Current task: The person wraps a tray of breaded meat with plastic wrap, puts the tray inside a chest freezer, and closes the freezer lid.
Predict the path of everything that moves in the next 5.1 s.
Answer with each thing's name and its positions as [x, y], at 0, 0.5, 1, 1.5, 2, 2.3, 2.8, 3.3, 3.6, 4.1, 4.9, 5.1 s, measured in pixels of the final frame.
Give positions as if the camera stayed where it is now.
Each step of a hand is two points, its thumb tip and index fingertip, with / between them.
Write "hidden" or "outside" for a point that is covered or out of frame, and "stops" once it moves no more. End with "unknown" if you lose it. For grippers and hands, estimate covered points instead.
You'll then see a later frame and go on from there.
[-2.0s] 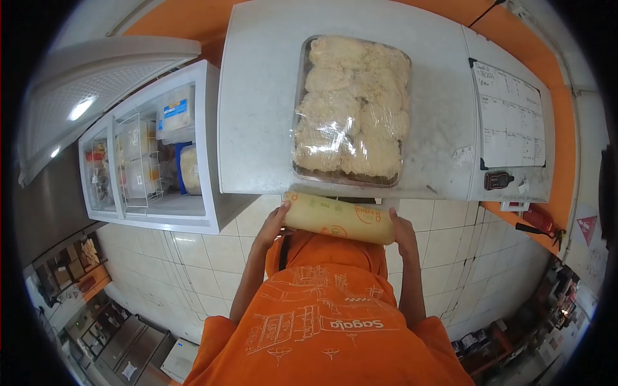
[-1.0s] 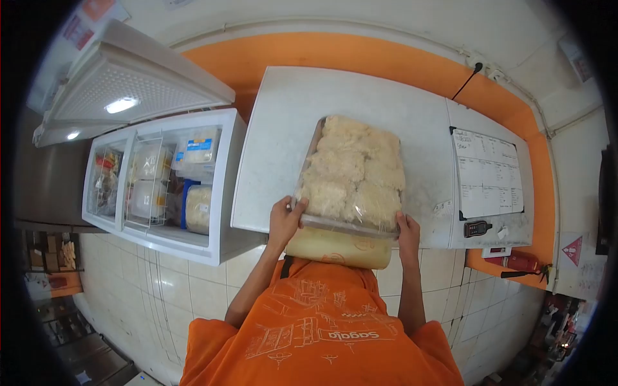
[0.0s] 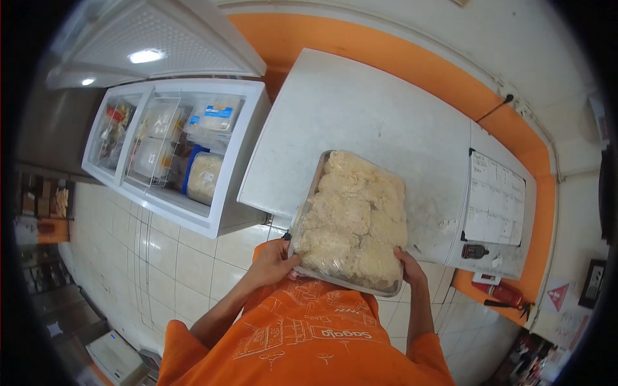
metal tray of breaded meat: [351, 222] [347, 228] [351, 227] [409, 181] [422, 185] [413, 190] [393, 193] [363, 202] [356, 202] [353, 192] [349, 179] [349, 179]
roll of plastic wrap: [346, 249] [346, 249] [346, 249] [346, 249] [302, 209] [298, 138] [329, 124] [345, 122] [347, 121] [350, 115] [361, 96] [361, 101]
left hand: [300, 255]/[300, 260] [299, 262]/[297, 266] [284, 240]/[283, 245] [299, 141]/[301, 158] [301, 183]/[292, 181] [297, 132]/[287, 134] [297, 102]/[292, 110] [308, 94]/[309, 99] [308, 100]/[304, 101] [307, 88]/[307, 90] [313, 79]/[306, 66] [312, 84]/[307, 64]
right hand: [396, 247]/[386, 247] [398, 207]/[378, 206] [423, 225]/[404, 211] [480, 240]/[465, 214] [482, 247]/[469, 217] [479, 248]/[467, 216] [443, 232]/[426, 204] [401, 232]/[386, 211] [391, 230]/[378, 217] [387, 221]/[383, 215] [414, 90]/[405, 94] [423, 99]/[413, 103]

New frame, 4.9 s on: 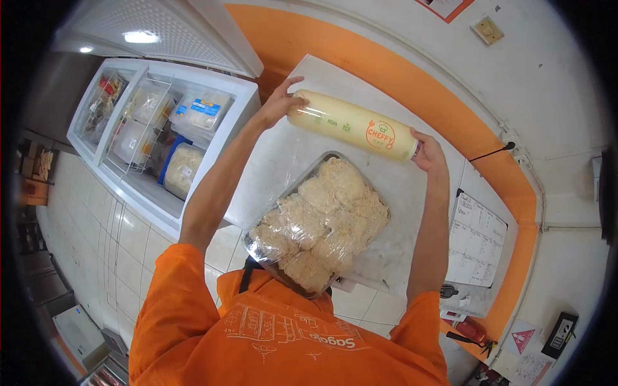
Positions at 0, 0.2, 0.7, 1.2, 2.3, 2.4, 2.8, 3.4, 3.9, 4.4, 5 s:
metal tray of breaded meat: [319, 222] [319, 222] [319, 222] [339, 219] [346, 203] stops
roll of plastic wrap: [353, 125] [351, 135] [302, 286] [307, 275] [301, 275] [298, 285] [297, 293] [321, 274] [314, 276] [317, 279] [324, 276]
left hand: [303, 97]/[300, 80] [299, 108]/[298, 82] [246, 264]/[245, 250] [320, 178]/[311, 162] [247, 241]/[245, 241] [245, 253]/[246, 253] [269, 263]/[258, 253] [287, 252]/[283, 241] [278, 258]/[269, 242] [303, 278]/[311, 260] [305, 280]/[309, 261]
right hand: [414, 128]/[403, 129] [422, 143]/[410, 144] [362, 288]/[355, 287] [364, 282]/[356, 282] [358, 292]/[352, 287] [356, 295]/[348, 293] [341, 289]/[351, 286] [364, 270]/[364, 273] [350, 279]/[353, 282] [333, 283]/[333, 277] [320, 292]/[326, 295]

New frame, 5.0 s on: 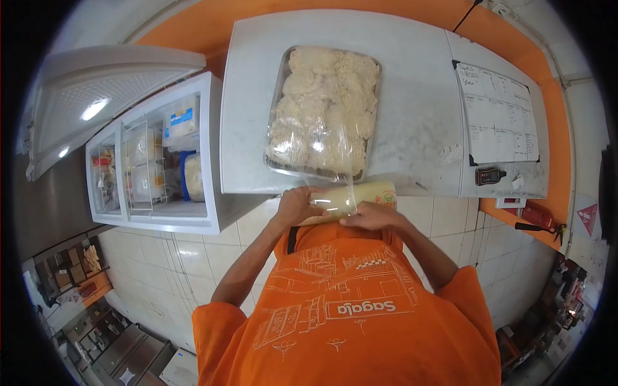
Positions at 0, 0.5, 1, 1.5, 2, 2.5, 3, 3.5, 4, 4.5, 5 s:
left hand: [324, 213]/[322, 193] [325, 213]/[324, 197] [320, 219]/[319, 219] [307, 215]/[305, 203] [302, 214]/[293, 192] [304, 226]/[297, 200] [331, 187]/[336, 187] [282, 207]/[282, 208] [284, 178]/[280, 181] [296, 153]/[272, 145] [332, 119]/[299, 96]
right hand: [342, 219]/[354, 221] [402, 188]/[400, 194] [328, 221]/[337, 190] [309, 219]/[319, 212] [301, 210]/[309, 206] [337, 176]/[348, 188] [351, 194]/[347, 201] [383, 183]/[384, 183] [381, 152]/[382, 149] [368, 131]/[379, 125] [382, 203]/[382, 201]

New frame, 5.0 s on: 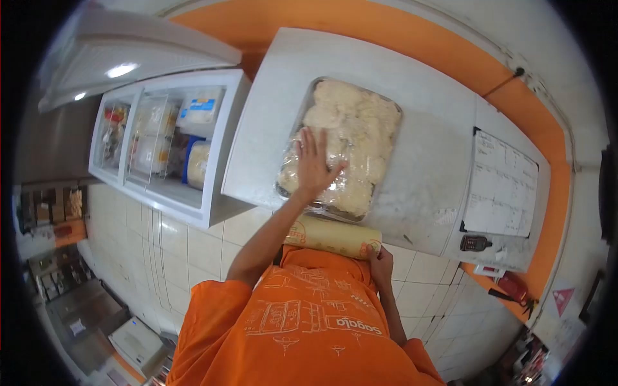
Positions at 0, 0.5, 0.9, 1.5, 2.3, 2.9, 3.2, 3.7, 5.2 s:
metal tray of breaded meat: [341, 148] [341, 148] [341, 148] [341, 149] [218, 176] [185, 154] [190, 160] stops
roll of plastic wrap: [333, 236] [441, 240] [454, 194] stops
left hand: [345, 160]/[321, 129] [316, 150]/[296, 129] [347, 220]/[337, 193] [289, 155]/[279, 146] [188, 192]/[196, 198] [183, 184]/[192, 184] [185, 187]/[193, 189] [189, 159]/[188, 159] [286, 80]/[276, 66]
right hand: [368, 248]/[368, 245] [447, 269]/[461, 266] [462, 221]/[476, 214] [373, 208]/[374, 205] [211, 183]/[224, 188] [168, 139]/[177, 135] [182, 137]/[188, 135] [193, 160]/[193, 157] [451, 280]/[457, 272]

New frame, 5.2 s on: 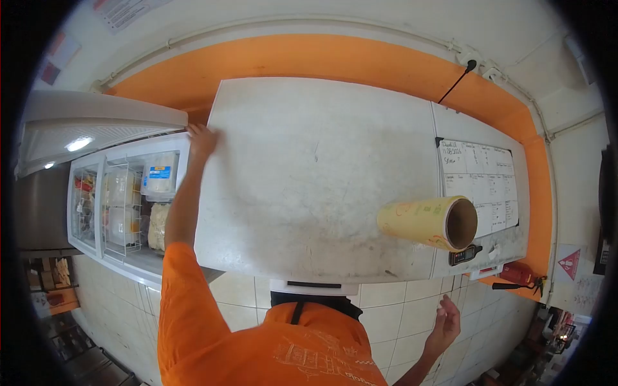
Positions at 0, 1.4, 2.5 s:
right hand: [441, 310]/[446, 300] [290, 300]/[296, 288] [301, 308]/[307, 297]

